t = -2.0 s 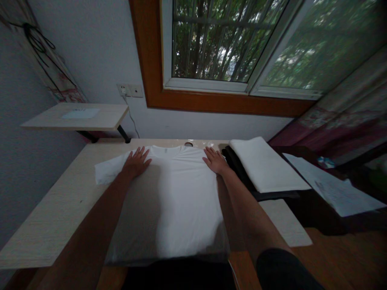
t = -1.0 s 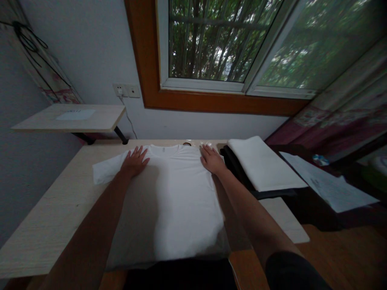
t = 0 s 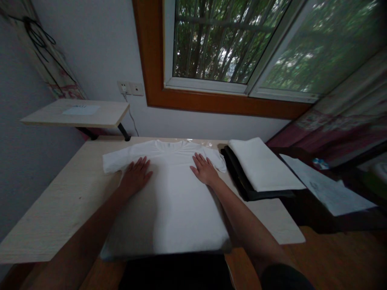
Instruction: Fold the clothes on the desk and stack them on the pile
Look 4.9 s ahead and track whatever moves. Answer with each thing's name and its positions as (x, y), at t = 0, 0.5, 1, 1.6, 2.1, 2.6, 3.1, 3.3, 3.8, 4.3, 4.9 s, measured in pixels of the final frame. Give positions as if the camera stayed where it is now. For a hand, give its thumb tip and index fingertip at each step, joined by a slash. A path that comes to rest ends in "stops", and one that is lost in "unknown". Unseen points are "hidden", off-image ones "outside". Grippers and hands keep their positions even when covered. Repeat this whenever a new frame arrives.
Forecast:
white T-shirt: (170, 193) (171, 186) (172, 182) (171, 182) (172, 179) (173, 174) (175, 174) (175, 175) (174, 175) (170, 175) (168, 174)
left hand: (151, 173)/(150, 162) (153, 160)/(152, 151) (153, 158)/(153, 149) (147, 180)/(148, 168) (150, 169)/(150, 159) (156, 159)/(156, 150) (156, 164)/(156, 155) (155, 170)/(155, 161) (149, 163)/(148, 155) (143, 156)/(142, 148) (137, 161)/(139, 153)
right hand: (192, 168)/(192, 157) (191, 156)/(192, 148) (191, 153)/(192, 145) (198, 175)/(198, 163) (196, 163)/(198, 154) (200, 158)/(202, 149) (203, 160)/(204, 152) (203, 162)/(203, 153) (203, 163)/(202, 154) (198, 159)/(199, 151) (196, 163)/(196, 155)

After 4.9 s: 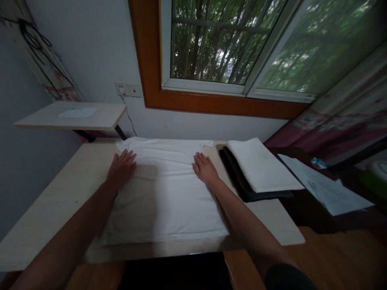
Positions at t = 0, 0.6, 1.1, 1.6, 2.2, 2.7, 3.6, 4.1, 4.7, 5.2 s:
left hand: (135, 163)/(137, 155) (136, 188)/(136, 175) (110, 199)/(114, 187) (142, 193)/(144, 181) (148, 176)/(150, 165) (147, 182)/(147, 171) (118, 213)/(123, 196) (123, 208)/(129, 198) (134, 215)/(132, 219) (126, 217)/(120, 224)
right hand: (194, 164)/(195, 156) (192, 181)/(193, 170) (205, 188)/(204, 177) (193, 190)/(194, 177) (192, 174)/(193, 164) (195, 178)/(195, 168) (210, 200)/(208, 187) (208, 200)/(203, 192) (207, 218)/(214, 213) (215, 205)/(218, 212)

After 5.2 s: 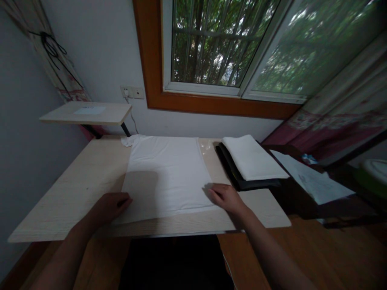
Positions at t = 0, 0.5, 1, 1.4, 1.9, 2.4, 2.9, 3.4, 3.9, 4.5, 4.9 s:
white T-shirt: (166, 168) (166, 169) (167, 171) (169, 172) (169, 174) (168, 178) (168, 178) (169, 178) (168, 181) (166, 184) (166, 186)
left hand: (131, 200)/(125, 207) (132, 200)/(122, 210) (131, 196)/(126, 203) (152, 165)/(153, 159) (149, 169)/(148, 161) (147, 179)/(146, 169) (146, 182)/(146, 172) (153, 164)/(152, 156) (152, 170)/(150, 161) (145, 179)/(144, 169) (144, 183)/(143, 172)
right hand: (209, 191)/(213, 198) (210, 189)/(214, 196) (207, 186)/(208, 193) (194, 166)/(193, 158) (193, 167)/(193, 160) (193, 176)/(194, 167) (192, 176)/(193, 167) (188, 162)/(191, 155) (190, 167)/(193, 159) (193, 174)/(196, 165) (193, 178)/(196, 168)

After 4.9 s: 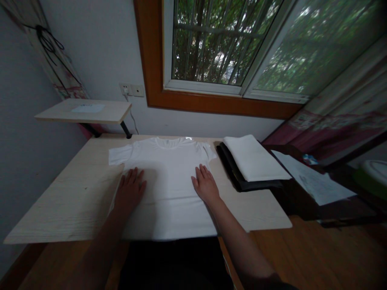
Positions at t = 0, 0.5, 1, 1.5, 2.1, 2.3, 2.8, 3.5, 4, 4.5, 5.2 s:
white T-shirt: (166, 186) (166, 186) (165, 188) (165, 189) (163, 189) (163, 191) stops
right hand: (194, 178)/(197, 168) (194, 179)/(197, 169) (193, 183)/(196, 172) (192, 178)/(195, 167) (184, 168)/(187, 160) (183, 172)/(186, 163) (197, 166)/(196, 161) (207, 171)/(209, 164) (177, 161)/(181, 152) (191, 156)/(196, 149) (170, 157)/(173, 149)

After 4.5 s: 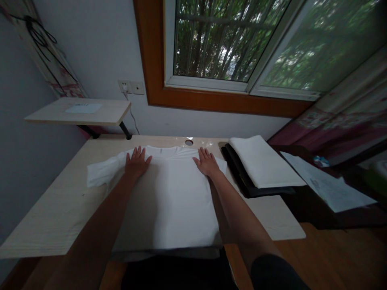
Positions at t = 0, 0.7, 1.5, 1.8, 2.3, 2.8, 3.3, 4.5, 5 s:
left hand: (150, 157)/(144, 149) (151, 157)/(145, 149) (151, 155)/(146, 147) (151, 156)/(146, 147) (184, 175)/(187, 167) (202, 192)/(207, 184) (204, 191)/(209, 179) (177, 168)/(174, 157) (178, 167)/(175, 160)
right hand: (195, 158)/(200, 150) (173, 160)/(176, 151) (205, 153)/(205, 148) (213, 160)/(212, 152) (217, 173)/(222, 165) (215, 174)/(219, 165) (217, 163)/(223, 156) (209, 181)/(205, 175) (198, 181)/(197, 176)

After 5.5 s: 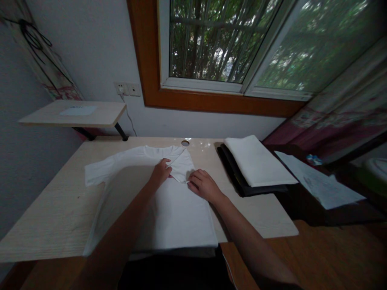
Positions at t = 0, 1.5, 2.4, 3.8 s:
white T-shirt: (155, 197) (156, 197) (164, 199) (165, 195)
left hand: (170, 168)/(171, 162) (172, 178)/(174, 167) (140, 176)/(139, 166) (146, 160)/(149, 155)
right hand: (189, 184)/(188, 183) (175, 165)/(178, 156) (187, 168)/(190, 157) (188, 159)/(192, 152)

